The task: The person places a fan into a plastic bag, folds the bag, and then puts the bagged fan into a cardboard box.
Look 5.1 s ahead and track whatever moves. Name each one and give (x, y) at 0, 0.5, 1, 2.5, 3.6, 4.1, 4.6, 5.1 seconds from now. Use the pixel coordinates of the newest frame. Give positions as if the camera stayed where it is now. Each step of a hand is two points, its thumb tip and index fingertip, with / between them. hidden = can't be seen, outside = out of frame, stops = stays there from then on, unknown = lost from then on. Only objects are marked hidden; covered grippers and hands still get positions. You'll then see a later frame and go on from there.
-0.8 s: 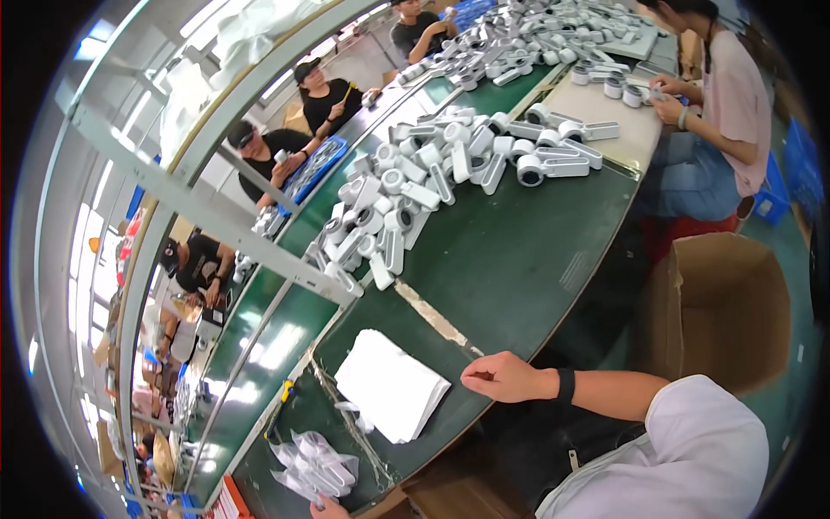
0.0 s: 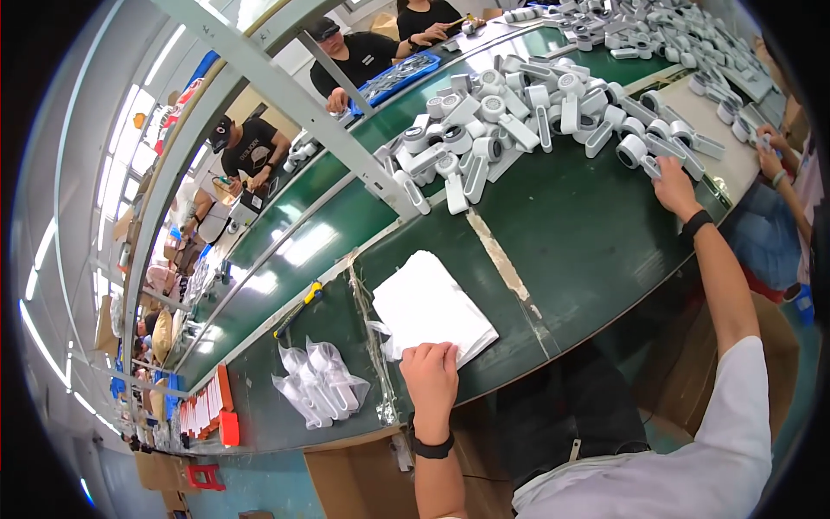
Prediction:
white handheld fan: (643, 158) (581, 264) (516, 395) (525, 383) (456, 369) (262, 428) (288, 401) (283, 401)
translucent plastic bag: (433, 311) (436, 313) (454, 332) (484, 340) (484, 360) (270, 427) (292, 398) (286, 399)
left hand: (454, 349)/(449, 345) (460, 350)/(457, 346) (468, 363)/(468, 358) (479, 356)/(482, 356) (486, 390)/(480, 362) (287, 440)/(281, 440) (297, 405)/(290, 412) (321, 386)/(303, 391)
right hand: (658, 181)/(657, 160) (588, 297)/(586, 274) (544, 407)/(521, 359) (548, 393)/(521, 352) (528, 357)/(524, 350) (519, 343)/(516, 336) stops

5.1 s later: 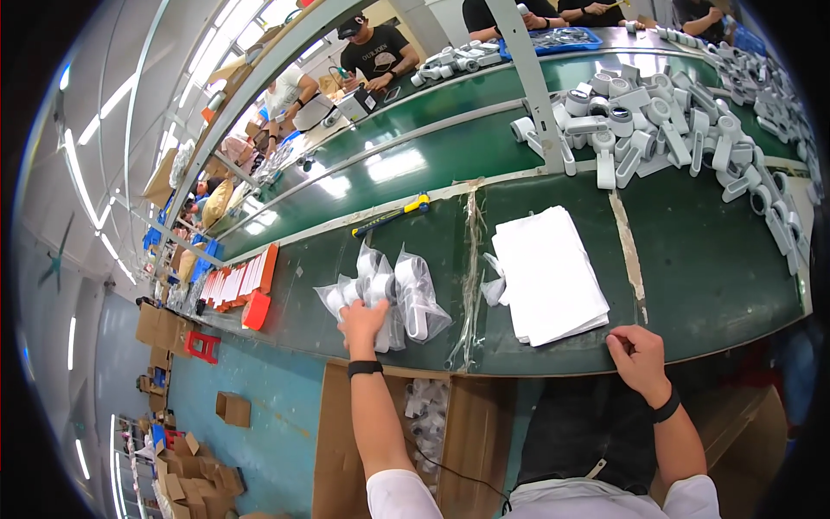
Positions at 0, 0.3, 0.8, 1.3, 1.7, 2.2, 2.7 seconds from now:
white handheld fan: (338, 304) (340, 304) (344, 300) (330, 314) (301, 360) (344, 486) hidden
translucent plastic bag: (336, 302) (337, 302) (341, 299) (328, 313) (297, 361) (341, 486) hidden
bunch of bagged white fans: (367, 296) (370, 294) (375, 293) (363, 307) (330, 351) (360, 475) (443, 480)
left hand: (384, 303)/(360, 301) (390, 307)/(363, 304) (395, 305)/(371, 302) (381, 315)/(358, 314) (353, 364)/(329, 364) (378, 480)/(361, 486) (452, 471)/(446, 479)
right hand: (613, 338)/(616, 334) (615, 339)/(618, 335) (624, 332)/(624, 329) (621, 328)/(621, 327) (623, 329)/(624, 326) (636, 330)/(634, 325) (628, 327)/(630, 329)

